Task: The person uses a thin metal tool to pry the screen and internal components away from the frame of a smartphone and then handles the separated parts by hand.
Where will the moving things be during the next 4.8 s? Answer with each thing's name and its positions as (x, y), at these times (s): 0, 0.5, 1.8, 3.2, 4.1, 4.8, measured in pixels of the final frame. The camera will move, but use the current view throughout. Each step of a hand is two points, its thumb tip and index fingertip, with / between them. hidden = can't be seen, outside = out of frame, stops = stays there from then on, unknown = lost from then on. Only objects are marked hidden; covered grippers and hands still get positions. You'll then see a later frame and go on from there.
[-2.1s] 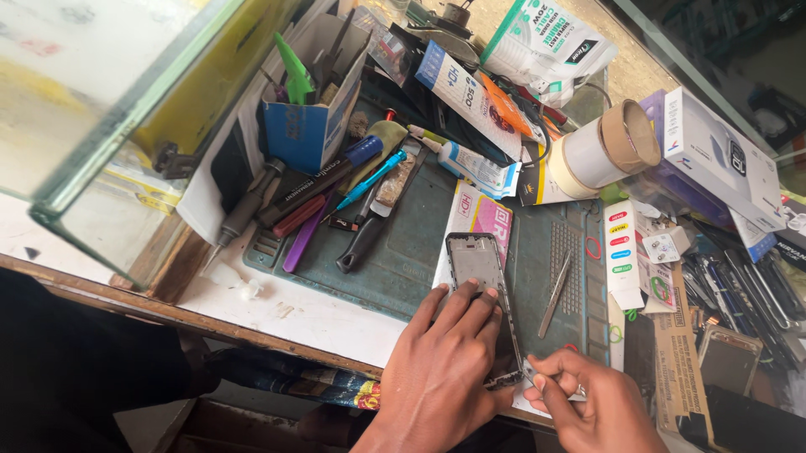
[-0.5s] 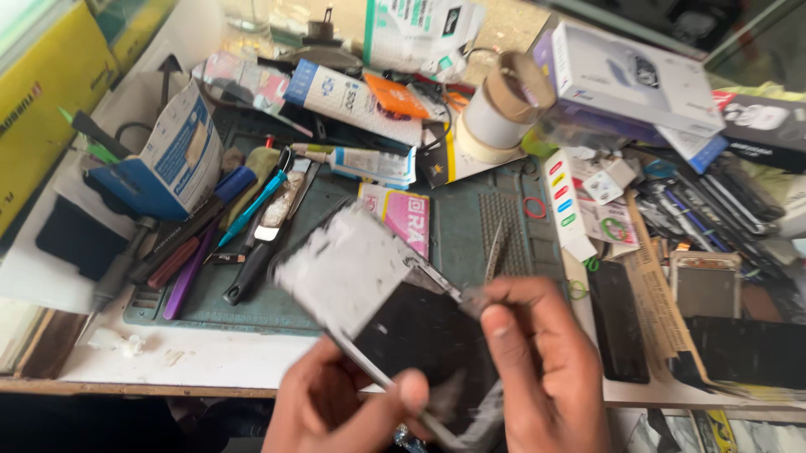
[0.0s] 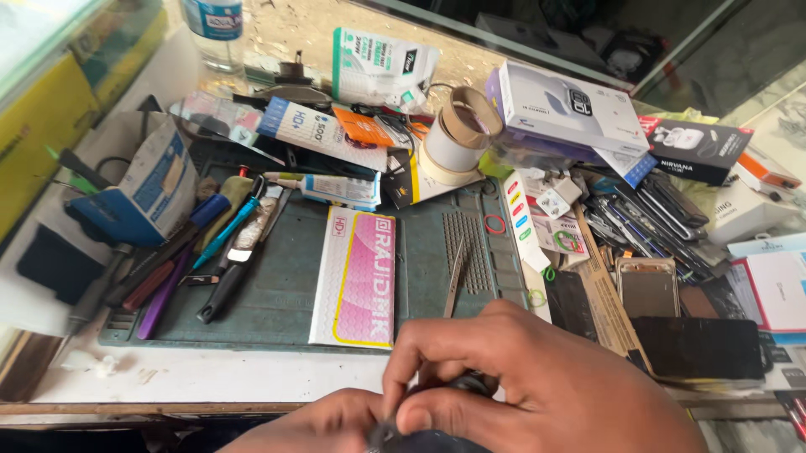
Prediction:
black and gray smartphone frame: (435, 434) (365, 396) (443, 428) (442, 422) (414, 411) (390, 402)
thin metal blade: (382, 432) hidden (428, 346) (411, 371) hidden hidden
left hand: (345, 418)/(397, 399) (370, 399)/(375, 346) (352, 341)/(462, 312) (342, 373)/(454, 312) (338, 335)/(420, 302) (325, 317)/(406, 301)
right hand: (410, 410)/(405, 394) (450, 315)/(436, 319) (432, 368)/(447, 329) (410, 392)/(429, 366) (391, 402)/(396, 380) (366, 433)/(368, 420)

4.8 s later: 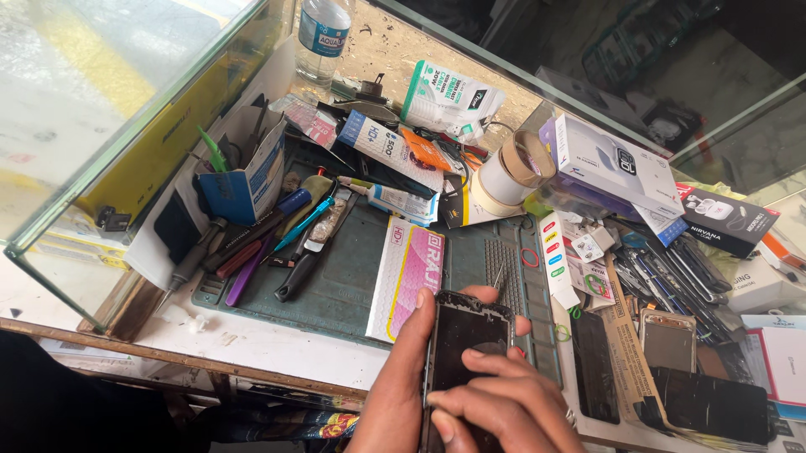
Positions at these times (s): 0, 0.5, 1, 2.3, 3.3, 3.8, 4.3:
black and gray smartphone frame: (466, 384) (468, 387) (497, 406) (492, 418) (520, 438) stops
thin metal blade: hidden hidden hidden (613, 402) (557, 395) (561, 393) (548, 396)
left hand: (417, 303)/(486, 302) (423, 297)/(495, 303) (449, 316)/(523, 315) (442, 312)/(536, 315) (455, 328)/(550, 329) (450, 355)/(547, 338) (446, 381)/(535, 338)
right hand: (438, 408)/(446, 395) (475, 442)/(468, 441) (500, 399)/(498, 370) (607, 412)/(614, 390) (535, 406)/(548, 373) (532, 393)/(537, 369) (526, 404)/(524, 379)

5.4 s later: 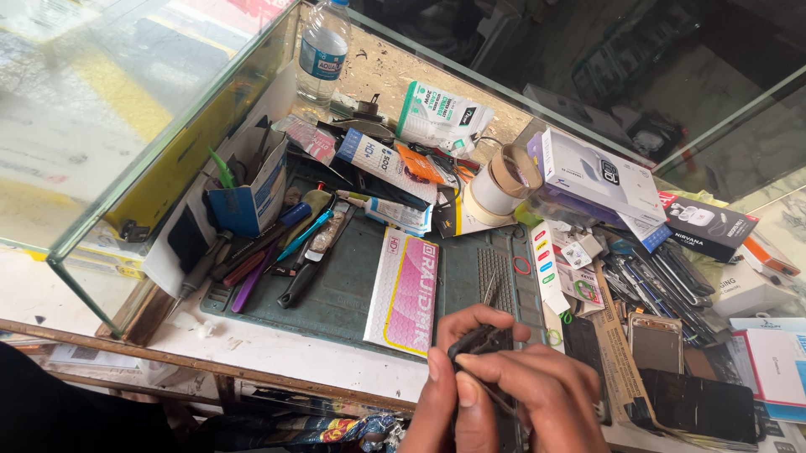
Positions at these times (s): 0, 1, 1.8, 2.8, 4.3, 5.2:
black and gray smartphone frame: (491, 405) (454, 395) (417, 376) (432, 393) (401, 376) (376, 350)
thin metal blade: (494, 394) (459, 400) hidden hidden hidden hidden
left hand: (418, 346)/(495, 324) (394, 309)/(467, 303) (360, 281)/(433, 277) (411, 294)/(464, 312) (360, 250)/(419, 256) (258, 290)/(347, 227)
right hand: (465, 380)/(479, 365) (431, 388)/(437, 376) (382, 449)/(397, 444) (390, 444)/(401, 436) (469, 441)/(476, 429) (480, 449)/(485, 438)

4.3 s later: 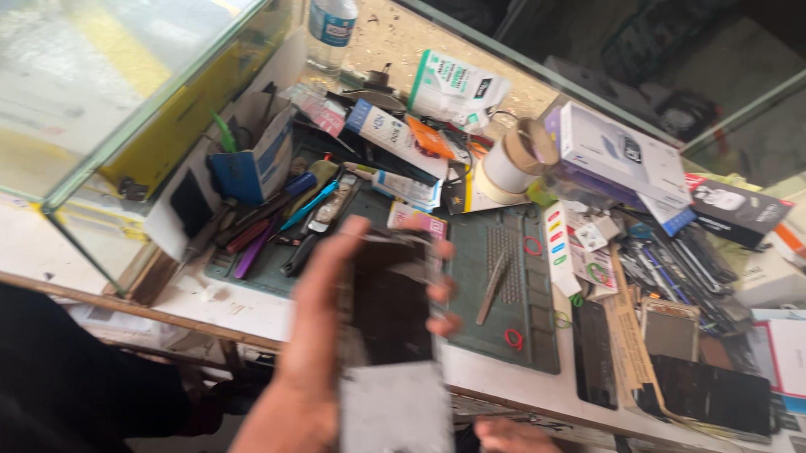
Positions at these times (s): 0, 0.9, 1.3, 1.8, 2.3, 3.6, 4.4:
black and gray smartphone frame: (392, 350) (367, 322) (413, 375) (539, 401) (530, 401) (528, 377) (492, 371)
thin metal blade: hidden hidden (507, 417) hidden hidden (488, 381) hidden
left hand: (352, 220)/(416, 229) (243, 254)/(342, 196) (341, 323)/(392, 232) (382, 327)/(407, 294) (444, 325)/(507, 318) (452, 359)/(457, 322) (432, 331)/(480, 321)
right hand: (467, 421)/(474, 410) (478, 430)/(484, 419) (495, 413)/(498, 402) (654, 393)/(644, 376) (617, 376)/(611, 360) (455, 376)/(469, 345) (437, 380)/(439, 362)

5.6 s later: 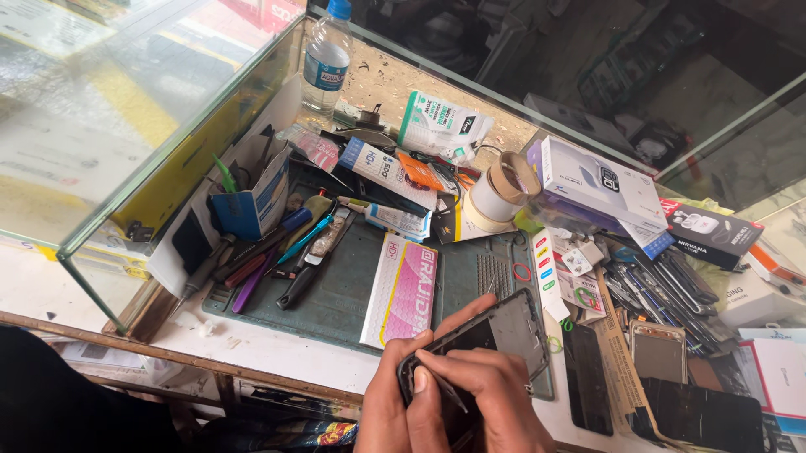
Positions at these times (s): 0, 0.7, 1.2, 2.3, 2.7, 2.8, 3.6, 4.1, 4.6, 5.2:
black and gray smartphone frame: (479, 359) (490, 381) (508, 378) (508, 380) (504, 375) (507, 375) (518, 389) (537, 392) (539, 391) (531, 390)
thin metal blade: (450, 391) (510, 394) (540, 395) (534, 404) (512, 389) (501, 400) (548, 384) (549, 391) (545, 402) (553, 394)
left hand: (421, 353)/(461, 327) (420, 329)/(491, 314) (410, 324)/(506, 314) (455, 338)/(517, 319) (446, 335)/(514, 313) (450, 330)/(523, 311) (428, 339)/(482, 333) (447, 375)/(527, 349) (470, 402)/(540, 342) (469, 398)/(535, 340)
right hand: (424, 377)/(435, 356) (476, 390)/(485, 379) (536, 391)/(557, 376) (513, 399)/(523, 382) (503, 397)/(525, 366) (493, 396)/(512, 369) (526, 380)/(559, 352) (526, 378)/(537, 368) (515, 385)/(520, 376) (519, 374)/(526, 365)

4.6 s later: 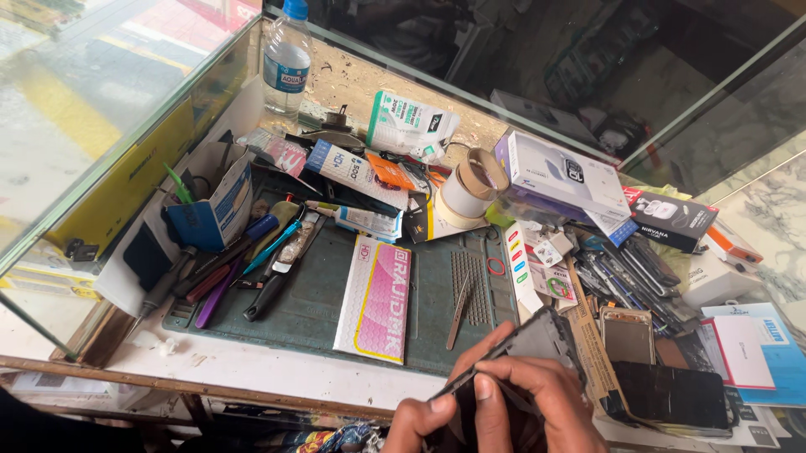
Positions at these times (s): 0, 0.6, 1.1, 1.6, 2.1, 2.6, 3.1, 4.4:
black and gray smartphone frame: (506, 384) (499, 383) (501, 381) (523, 399) (524, 403) (514, 399) (514, 397) (501, 386)
thin metal blade: (514, 394) (522, 386) (508, 384) hidden hidden hidden hidden (571, 358)
left hand: (437, 400)/(507, 335) (437, 396)/(503, 333) (430, 372)/(501, 339) (473, 406)/(534, 349) (473, 417)/(516, 376) (470, 404)/(513, 367) (464, 396)/(508, 365) (473, 382)/(531, 357)
right hand: (484, 379)/(489, 369) (488, 368)/(495, 359) (482, 372)/(488, 361) (548, 374)/(556, 366) (545, 371)/(552, 361) (533, 370)/(540, 364) (538, 364)/(545, 359) (548, 346)/(556, 330)

